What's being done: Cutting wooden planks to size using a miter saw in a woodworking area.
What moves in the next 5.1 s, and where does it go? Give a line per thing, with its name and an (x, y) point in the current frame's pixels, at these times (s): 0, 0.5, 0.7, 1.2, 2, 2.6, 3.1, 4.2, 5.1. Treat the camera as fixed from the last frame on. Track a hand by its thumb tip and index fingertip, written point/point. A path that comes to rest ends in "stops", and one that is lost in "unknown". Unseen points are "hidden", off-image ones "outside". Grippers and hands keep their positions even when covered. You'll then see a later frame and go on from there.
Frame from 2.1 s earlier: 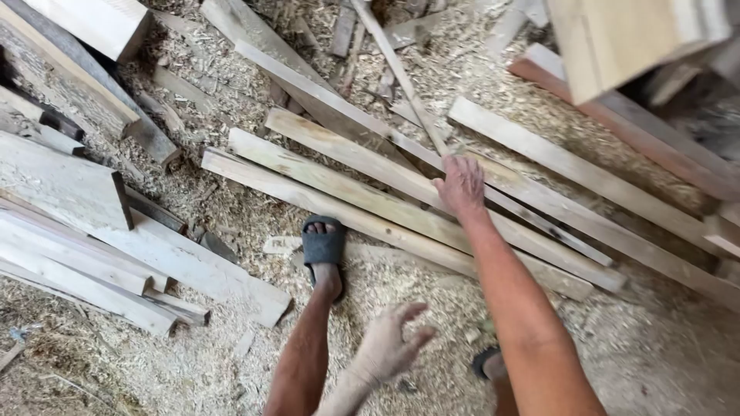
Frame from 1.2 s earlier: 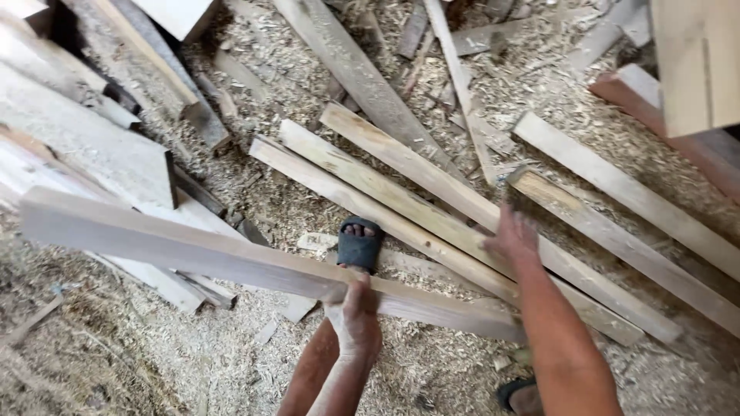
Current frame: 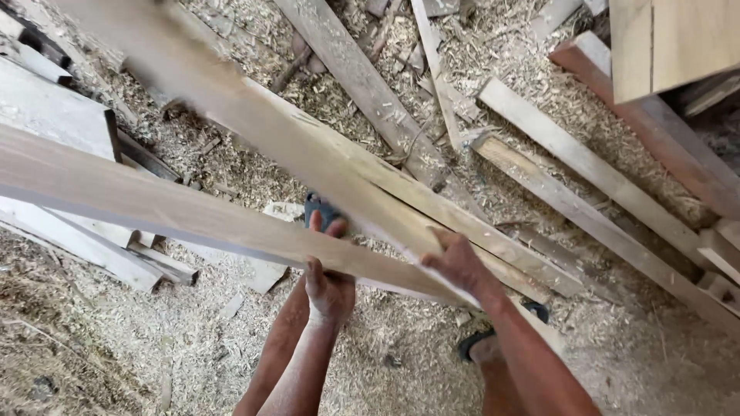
pale wooden plank with dark knots: (277, 243) (258, 270) (241, 277) (242, 277) (241, 278) (245, 279) (339, 311) outside outside
tan wooden plank: (347, 191) (255, 243) (236, 248) (236, 247) (232, 247) (239, 247) (338, 284) outside outside
pair of yellowish wooden planks: (422, 210) (422, 210) (388, 201) (384, 201) (359, 196) (384, 211) outside outside outside
left hand: (313, 261)/(317, 215) (320, 278)/(332, 240) (313, 281)/(326, 243) (309, 274)/(321, 241) (315, 279)/(329, 250) (307, 273)/(320, 243) (411, 315)/(399, 273) outside outside
right hand: (431, 254)/(424, 231) (410, 208)/(423, 177) (410, 213)/(429, 185) (396, 206)/(403, 186) (354, 193)/(371, 159) (381, 219)/(391, 181) (573, 353)/(607, 286) outside unknown

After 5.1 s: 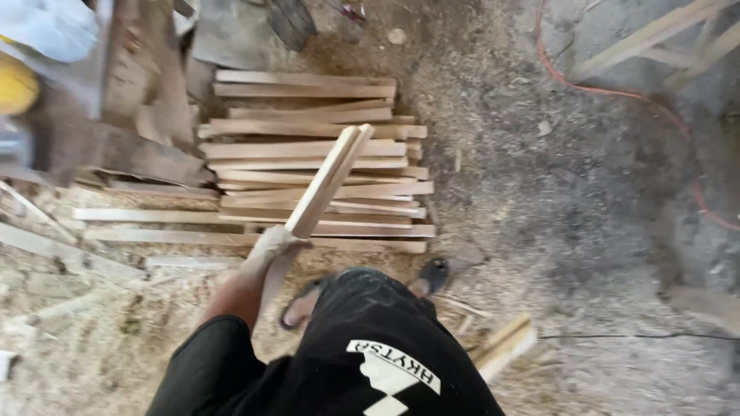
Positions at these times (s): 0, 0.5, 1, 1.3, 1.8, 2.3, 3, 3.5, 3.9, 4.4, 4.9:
pale wooden plank with dark knots: (299, 217) (408, 187) (421, 19) outside outside outside outside outside outside outside outside
tan wooden plank: (316, 215) (438, 161) outside outside outside outside outside outside outside outside outside
pair of yellowish wooden planks: (455, 305) (595, 223) outside outside outside outside outside outside outside outside outside
left hand: (313, 251)/(292, 244) (428, 198)/(412, 210) (445, 24)/(426, 45) outside outside outside outside outside outside outside outside

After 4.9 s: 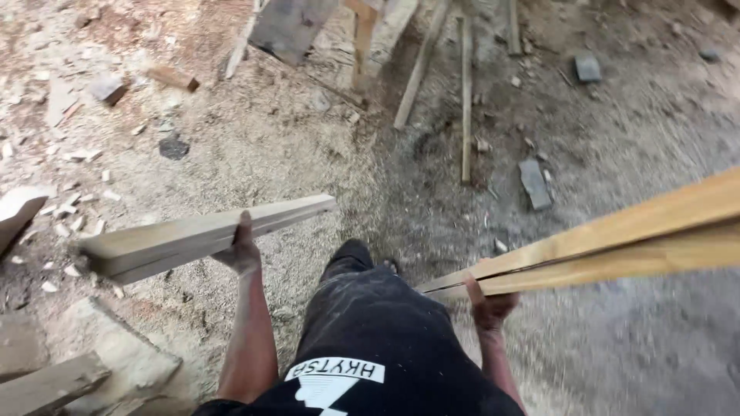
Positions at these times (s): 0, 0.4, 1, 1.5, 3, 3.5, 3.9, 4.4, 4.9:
pale wooden plank with dark knots: (220, 239) (245, 154) (293, 152) (290, 140) (325, 46) (394, 68) outside outside outside
tan wooden plank: (217, 225) (244, 142) (286, 142) (283, 131) (334, 37) outside stops
pair of yellowish wooden planks: (526, 269) (507, 106) (380, 51) (355, 50) (348, 39) stops
left hand: (244, 219)/(208, 223) (256, 133)/(232, 142) (309, 136)/(293, 146) (307, 122)/(291, 135) (329, 18)/(305, 40) (405, 42)/(383, 56) outside outside outside
right hand: (469, 280)/(490, 268) (464, 112)/(476, 91) (393, 63)/(398, 48) (365, 61)/(370, 41) (577, 111)/(572, 109) unknown

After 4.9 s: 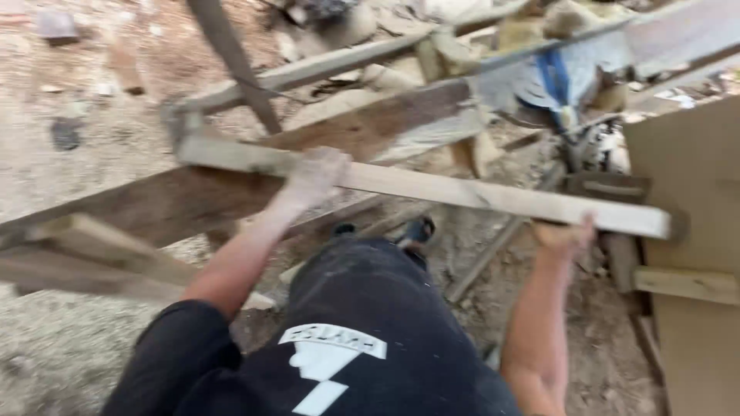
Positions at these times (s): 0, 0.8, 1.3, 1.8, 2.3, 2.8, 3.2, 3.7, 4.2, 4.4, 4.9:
pale wooden plank with dark knots: (410, 185) (383, 143) (383, 125) (373, 124) (374, 129) (383, 125) stops
miter saw head with blue handle: hidden outside outside outside outside (616, 36) (614, 40) (610, 42) (609, 46) (607, 48) (605, 54)
left hand: (354, 190)/(354, 169) (412, 152)/(400, 124) (412, 135)/(398, 104) (490, 112)/(473, 83) (484, 115)/(471, 85) stops
right hand: (594, 210)/(576, 194) (568, 106)/(572, 97) (564, 94)/(566, 71) outside outside (712, 45)/outside (707, 53)/outside (702, 59)/(738, 38) (699, 61)/(731, 41) (697, 63)/(730, 44) (689, 70)/(725, 51)

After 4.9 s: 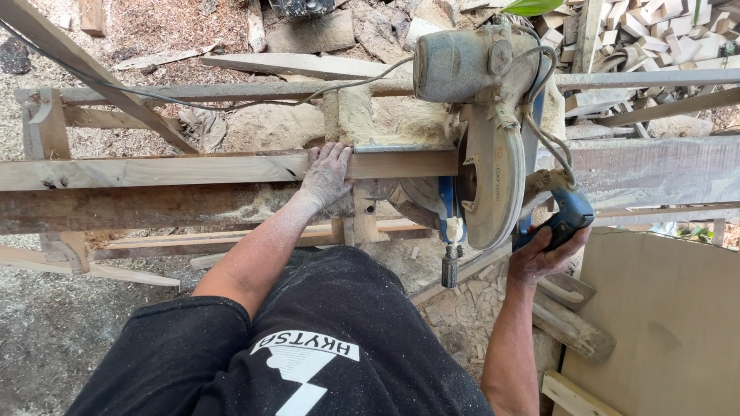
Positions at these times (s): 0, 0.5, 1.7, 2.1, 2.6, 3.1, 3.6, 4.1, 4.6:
pale wooden plank with dark knots: (222, 170) (222, 168) (190, 187) (317, 173) (409, 169) (507, 164) (599, 163) (608, 161) (601, 160)
miter saw head with blue handle: (493, 168) (498, 151) (524, 40) (524, 40) (524, 40) (524, 40) (524, 40) (524, 40) (521, 30)
left hand: (353, 184)/(348, 147) (354, 182)/(350, 146) (204, 205)/(205, 172) (318, 189)/(306, 164) (221, 168)/(186, 160) (303, 188)/(311, 174) (396, 196)/(401, 163) (405, 198)/(408, 161) (405, 196)/(406, 161)
right hand: (549, 228)/(591, 223) (574, 211)/(618, 204) (583, 161)/(606, 159) (448, 227)/(453, 223) (375, 214)/(377, 199) (443, 194)/(460, 180) (442, 191)/(475, 176) (550, 175)/(548, 172) outside

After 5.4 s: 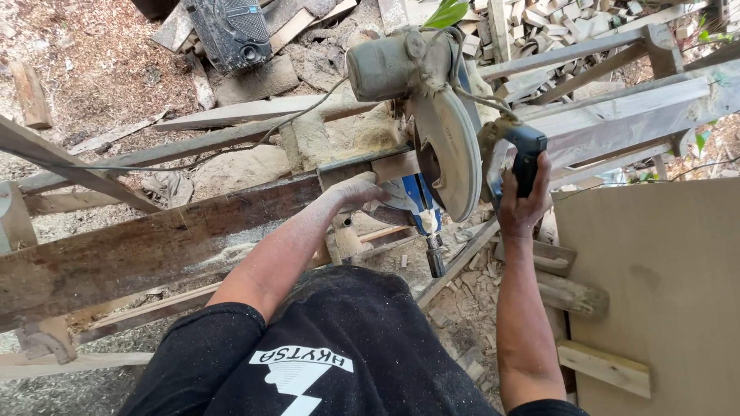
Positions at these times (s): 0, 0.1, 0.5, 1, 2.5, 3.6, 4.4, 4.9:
pale wooden plank with dark knots: (549, 124) (552, 125) (556, 122) (551, 121) (555, 123) (569, 130) (548, 134) (508, 182)
miter saw head with blue handle: (446, 139) (446, 140) (446, 145) (445, 147) (440, 153) (445, 45) stops
small wooden offcut: hidden hidden hidden hidden (395, 167) (381, 257) hidden hidden
left hand: (389, 199)/(380, 189) (390, 200)/(380, 191) (395, 201)/(381, 191) (392, 202)/(380, 189) (387, 205)/(378, 192) (366, 249)/(367, 246) (242, 314)/(237, 305) (245, 346)/(233, 325)
right hand: (512, 172)/(543, 153) (511, 175)/(543, 158) (514, 180)/(541, 165) (509, 182)/(537, 169) (496, 200)/(520, 193) (400, 236)/(393, 231) (508, 111)/(507, 120) (488, 177)/(480, 173)

